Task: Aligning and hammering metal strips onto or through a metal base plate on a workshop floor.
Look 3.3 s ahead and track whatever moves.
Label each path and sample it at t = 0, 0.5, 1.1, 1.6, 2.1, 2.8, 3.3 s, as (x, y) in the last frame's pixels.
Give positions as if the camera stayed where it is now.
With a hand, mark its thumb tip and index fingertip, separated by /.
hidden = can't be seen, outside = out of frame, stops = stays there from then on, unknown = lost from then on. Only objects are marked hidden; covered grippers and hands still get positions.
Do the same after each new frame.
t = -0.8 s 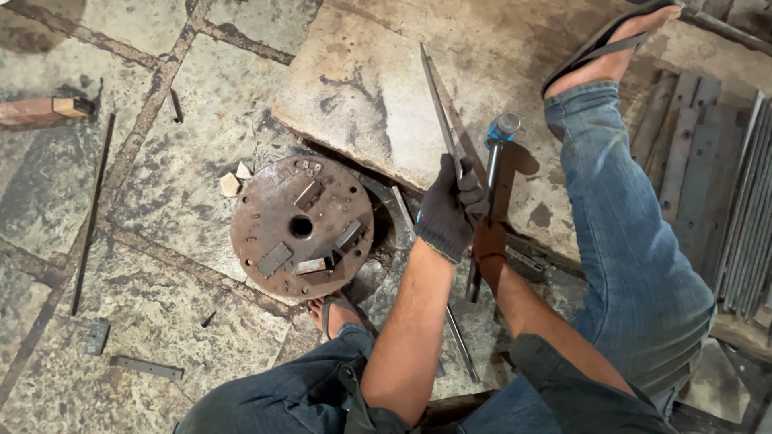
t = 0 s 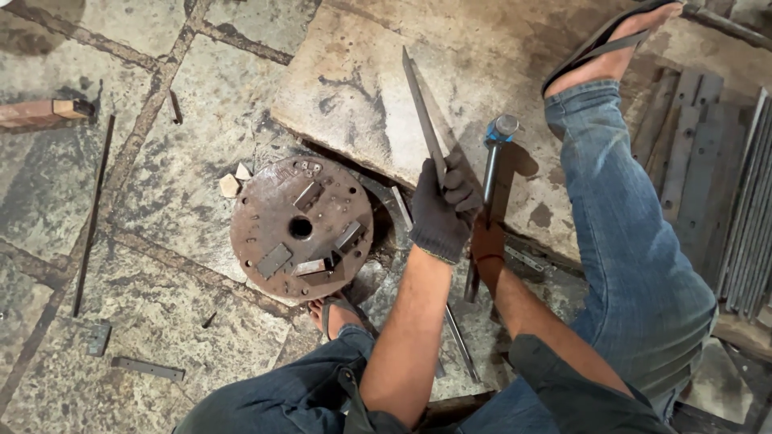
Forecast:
flat metal strip with holes: (432, 139) (434, 140) (433, 152) (427, 164) (456, 166) (184, 323) hidden
blue-headed hammer: (490, 181) (491, 182) (473, 188) (462, 194) (470, 196) stops
left hand: (431, 158)/(455, 159) (435, 158)/(459, 160) (433, 189)/(455, 201) (439, 193)/(433, 204) (435, 217)/(433, 209) (383, 264)/(382, 261) (416, 268)/(413, 263)
right hand: (479, 208)/(474, 229) (480, 212)/(478, 225) (470, 221)/(486, 225) (462, 207)/(475, 207) (462, 194)/(468, 189) (265, 305)/(259, 302) (406, 232)/(405, 215)

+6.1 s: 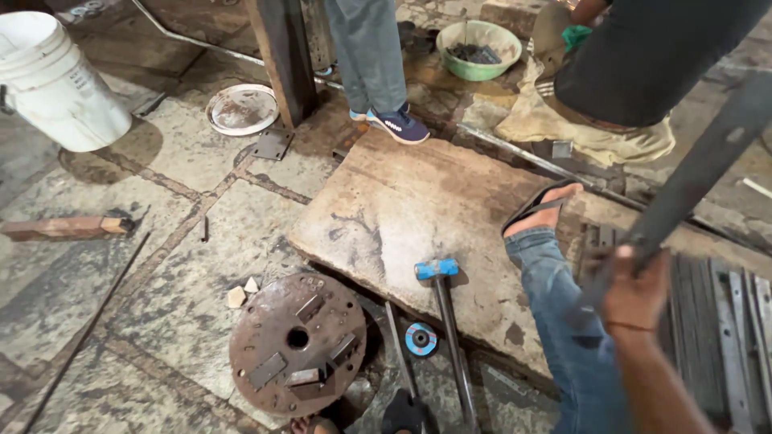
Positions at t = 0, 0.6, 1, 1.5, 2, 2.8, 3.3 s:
flat metal strip with holes: (675, 199) (496, 293) (484, 304) (480, 309) (476, 315) (475, 319) (455, 345)
long narrow steel bar: (413, 392) (420, 398) (447, 290) (464, 290) (470, 306) (479, 317) (456, 354)
left hand: (421, 406)/(412, 405) (414, 387)/(409, 387) (435, 299)/(444, 306) (447, 295)/(456, 299) (451, 295)/(456, 307) (460, 306)/(463, 316) (442, 340)/(447, 349)
right hand: (622, 251)/(633, 246) (494, 320)/(492, 326) (487, 320)/(480, 328) (480, 326)/(486, 327) (475, 328)/(481, 328) (474, 334)/(478, 328) (455, 357)/(459, 353)

